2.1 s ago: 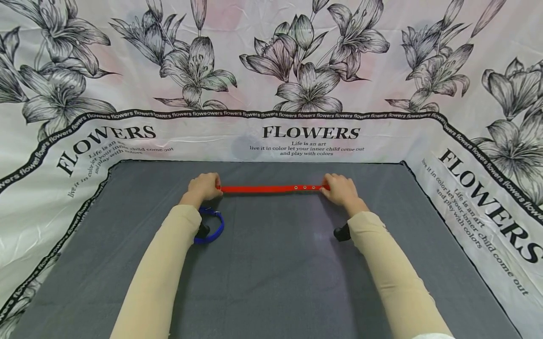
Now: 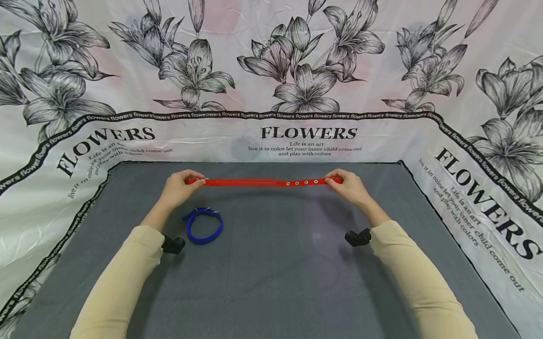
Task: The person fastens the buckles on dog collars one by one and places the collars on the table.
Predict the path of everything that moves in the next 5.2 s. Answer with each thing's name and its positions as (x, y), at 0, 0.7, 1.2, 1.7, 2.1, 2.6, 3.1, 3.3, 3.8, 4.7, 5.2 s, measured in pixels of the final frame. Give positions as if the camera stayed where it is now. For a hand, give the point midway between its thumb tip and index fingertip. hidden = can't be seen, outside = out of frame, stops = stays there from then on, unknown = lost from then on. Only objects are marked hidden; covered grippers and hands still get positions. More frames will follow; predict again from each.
red dog collar: (265, 183) (266, 193) (268, 210) (272, 220) (272, 216) (274, 218) (272, 219) (271, 218) (269, 215) (268, 224) (267, 225)
left hand: (210, 180) (220, 174) (233, 173) (247, 171) (255, 171) (264, 175) (269, 180) (269, 181) (269, 185) (270, 181) (264, 174)
right hand: (328, 179) (318, 176) (307, 176) (298, 178) (290, 181) (279, 184) (276, 185) stops

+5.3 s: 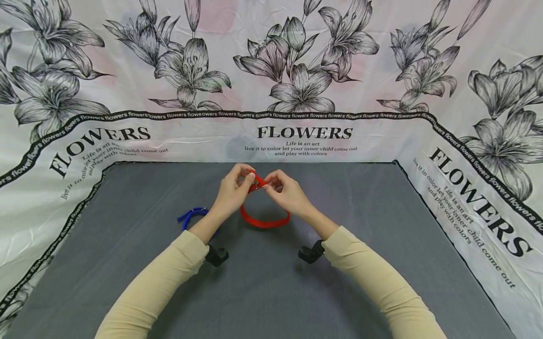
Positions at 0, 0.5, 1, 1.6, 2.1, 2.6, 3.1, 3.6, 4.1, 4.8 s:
left hand: (259, 172) (259, 173) (260, 174) (266, 187) (266, 182) (266, 181) (265, 181) (265, 180) (261, 173) (251, 166)

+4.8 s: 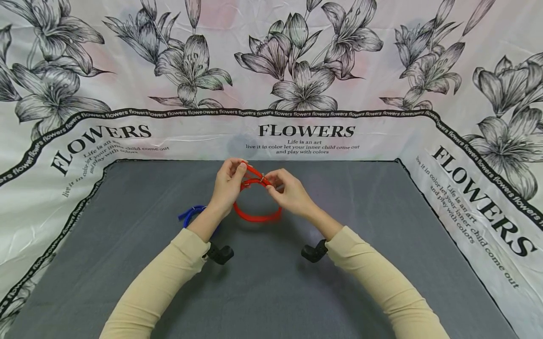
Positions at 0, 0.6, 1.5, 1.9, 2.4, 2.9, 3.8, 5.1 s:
left hand: (252, 164) (263, 173) (257, 168) (261, 170) (263, 173) (265, 183) stops

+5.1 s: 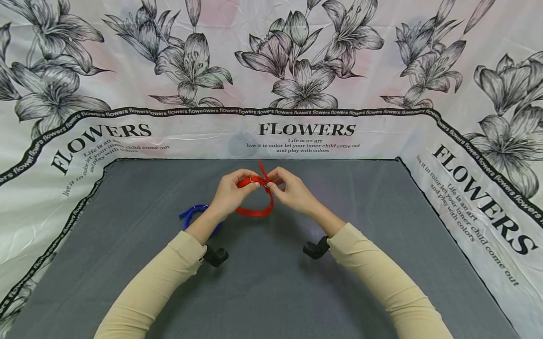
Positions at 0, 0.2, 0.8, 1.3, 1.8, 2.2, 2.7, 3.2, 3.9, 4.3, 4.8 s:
right hand: (271, 182) (272, 183) (274, 182) (276, 171) (275, 175) (277, 180) (279, 185) (278, 183) (279, 186) stops

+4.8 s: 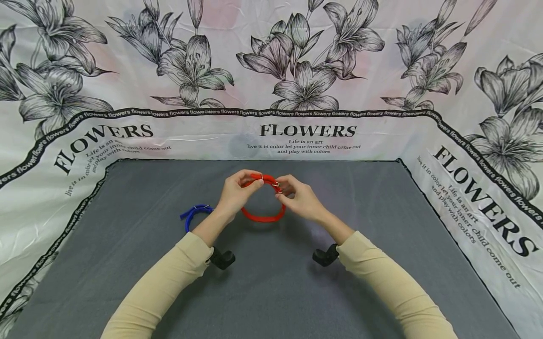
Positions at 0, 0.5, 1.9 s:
red dog collar: (263, 219) (275, 224) (286, 237)
left hand: (268, 177) (265, 193) (276, 209)
right hand: (280, 188) (290, 189) (299, 207)

